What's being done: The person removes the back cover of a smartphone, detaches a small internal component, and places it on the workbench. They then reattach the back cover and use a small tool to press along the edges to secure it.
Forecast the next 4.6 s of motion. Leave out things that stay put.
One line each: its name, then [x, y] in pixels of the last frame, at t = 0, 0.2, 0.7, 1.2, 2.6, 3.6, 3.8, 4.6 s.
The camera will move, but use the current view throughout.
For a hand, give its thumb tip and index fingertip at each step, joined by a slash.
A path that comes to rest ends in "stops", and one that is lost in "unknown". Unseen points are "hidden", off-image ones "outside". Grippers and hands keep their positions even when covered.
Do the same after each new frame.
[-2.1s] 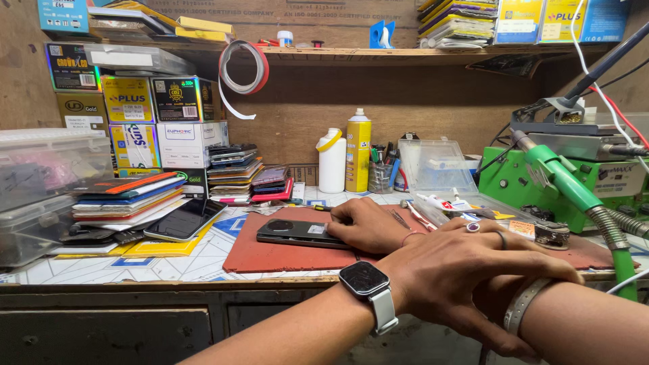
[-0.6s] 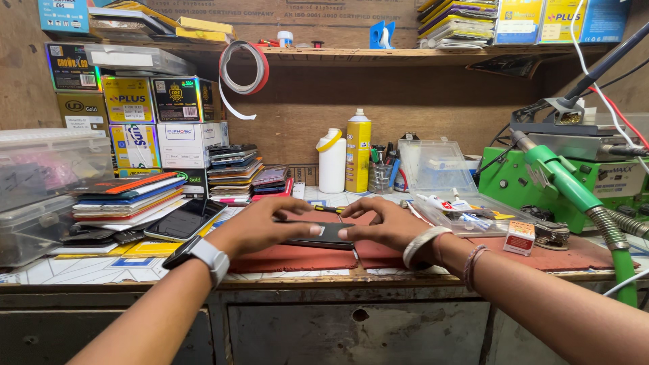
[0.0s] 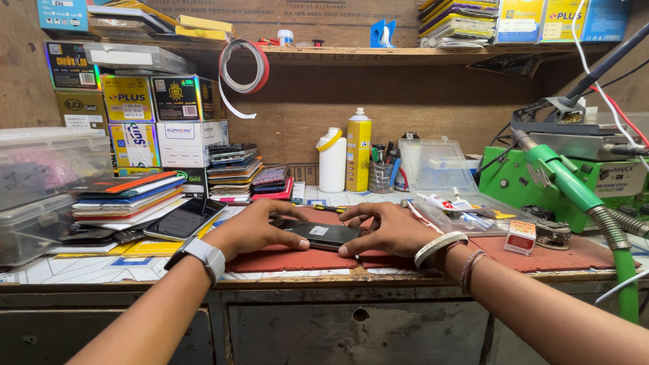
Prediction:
dark phone back cover: [318, 232] [321, 229] [321, 212] [321, 207] [325, 199] [324, 204] [324, 207] [324, 212]
left hand: [304, 247]/[305, 224] [306, 245]/[311, 216] [295, 213]/[299, 207] [280, 199]/[278, 191] [279, 195]/[282, 191] [284, 200]/[286, 195] stops
right hand: [346, 254]/[345, 222] [345, 257]/[345, 228] [352, 207]/[353, 226] [365, 207]/[365, 218] [368, 206]/[369, 197] [372, 203]/[367, 192] [373, 201]/[368, 195] [378, 199]/[368, 203]

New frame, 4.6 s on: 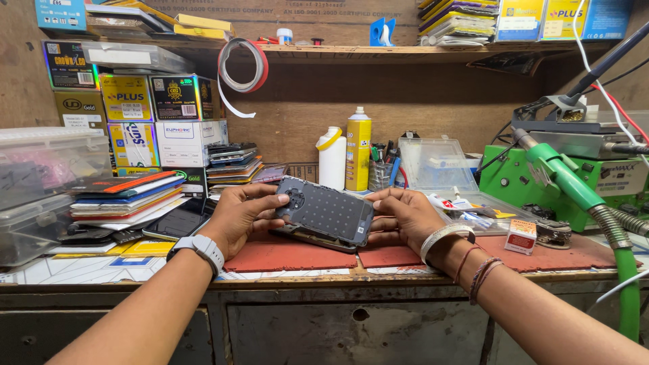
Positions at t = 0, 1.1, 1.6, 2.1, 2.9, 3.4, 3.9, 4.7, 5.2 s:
right hand: [377, 198]/[368, 202] [375, 205]/[366, 206] [382, 199]/[367, 206] [374, 205]/[374, 214] [376, 205]/[381, 216] [372, 208]/[380, 222] [385, 199]/[382, 214] [381, 201]/[377, 206] [379, 199]/[377, 207]

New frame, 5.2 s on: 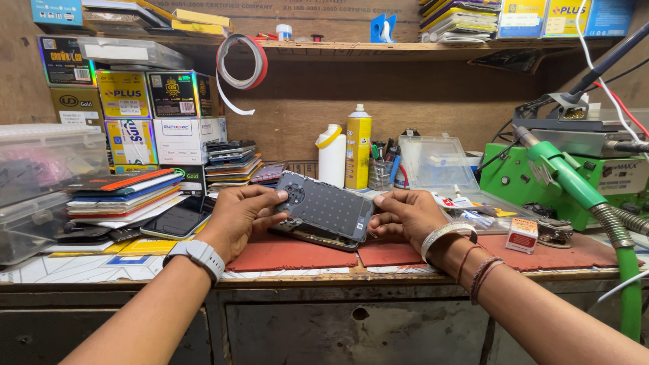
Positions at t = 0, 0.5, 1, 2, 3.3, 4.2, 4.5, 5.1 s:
dark phone back cover: [324, 206] [324, 209] [325, 205] [323, 199] [252, 209] [263, 216] [263, 216] [255, 224]
left hand: [280, 194]/[280, 198] [280, 194]/[281, 197] [281, 191]/[281, 192] [268, 172]/[276, 184] [232, 210]/[237, 196] [246, 211]/[244, 205] [247, 209]/[241, 204] [267, 204]/[273, 194]
right hand: [378, 198]/[376, 207] [374, 203]/[374, 211] [378, 201]/[375, 206] [382, 196]/[377, 194] [345, 243]/[346, 236] [358, 223]/[353, 203] [363, 216]/[358, 204] [366, 211]/[362, 199]

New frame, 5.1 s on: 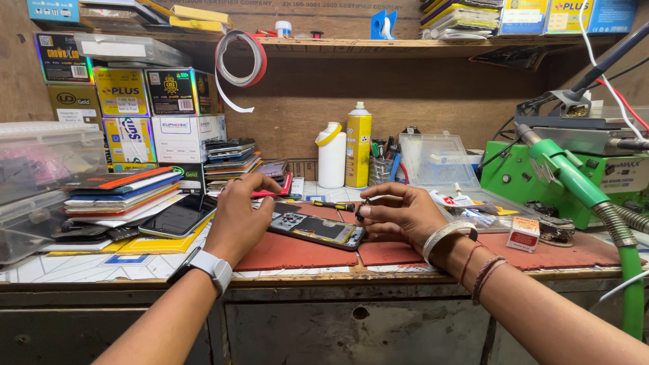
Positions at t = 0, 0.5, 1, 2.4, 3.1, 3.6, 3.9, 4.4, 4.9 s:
small black phone component: [360, 212] [356, 214] [358, 212] hidden [249, 244] stops
small silver camera plate: [287, 220] [287, 220] [287, 220] [287, 220] [287, 220] [289, 219] [289, 219] [289, 216] [280, 195]
left hand: [269, 200]/[275, 191] [302, 206]/[304, 200] [361, 226]/[354, 208] [287, 211]/[289, 200] [289, 212]/[291, 205] [292, 214]/[294, 209] [290, 215]/[293, 209] [293, 212]/[291, 213] [290, 190]/[288, 190]
right hand: [369, 208]/[364, 196] [369, 207]/[365, 204] [372, 205]/[369, 199] [374, 194]/[368, 202] stops

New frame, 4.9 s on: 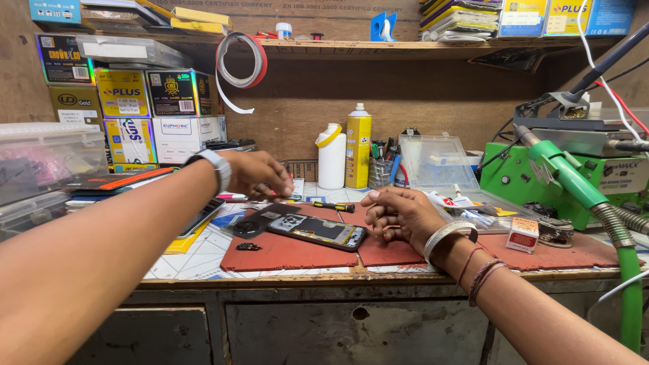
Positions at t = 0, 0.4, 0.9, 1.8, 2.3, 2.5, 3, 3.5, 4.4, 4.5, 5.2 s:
smartphone body: [316, 231] [316, 231] [316, 231] [338, 203] [343, 201] [346, 201] [354, 203] [351, 208] stops
small silver camera plate: [279, 198] [220, 239] stops
left hand: [289, 193]/[288, 192] [217, 229]/[221, 230] [252, 212]/[251, 214] [312, 191]/[315, 178] [322, 185]/[320, 170] [328, 184]/[322, 167] [338, 207]/[328, 159] [331, 182]/[327, 171] [333, 180]/[326, 161] [332, 174]/[323, 159] [338, 202]/[329, 169]
right hand: [376, 194]/[366, 205] [373, 194]/[365, 205] [348, 224]/[354, 211] [356, 245]/[357, 192] [361, 213]/[358, 203] [361, 211]/[362, 206] [363, 206]/[365, 202] [361, 208]/[363, 205] [367, 206]/[366, 205] [371, 204]/[369, 204] [364, 212]/[364, 204]

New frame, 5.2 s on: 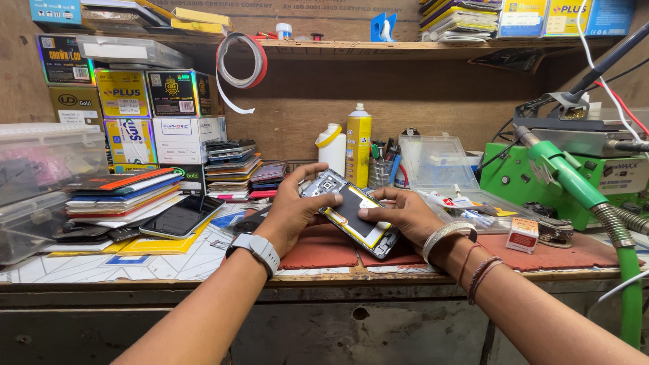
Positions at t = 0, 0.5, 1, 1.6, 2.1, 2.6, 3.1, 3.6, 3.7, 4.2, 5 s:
smartphone body: [350, 212] [350, 217] [352, 218] [353, 219] [353, 219] [350, 219] [344, 207] [349, 206] [349, 205] [346, 206] [337, 201]
left hand: [337, 201]/[328, 169] [335, 202]/[320, 180] [338, 201]/[316, 180] [338, 202]/[319, 202] [340, 201]/[322, 196] [337, 199]/[316, 186] [330, 180]/[313, 166] [320, 181]/[323, 183] [316, 177]/[325, 179] [299, 160]/[307, 171] [284, 165]/[310, 172]
right hand: [362, 212]/[363, 203] [362, 217]/[363, 204] [363, 219]/[363, 206] [364, 220]/[366, 209] [364, 220]/[366, 208] [363, 222]/[366, 207] [364, 218]/[360, 195] [368, 215]/[363, 181] [369, 218]/[366, 177] [367, 227]/[360, 187] [359, 227]/[359, 187]

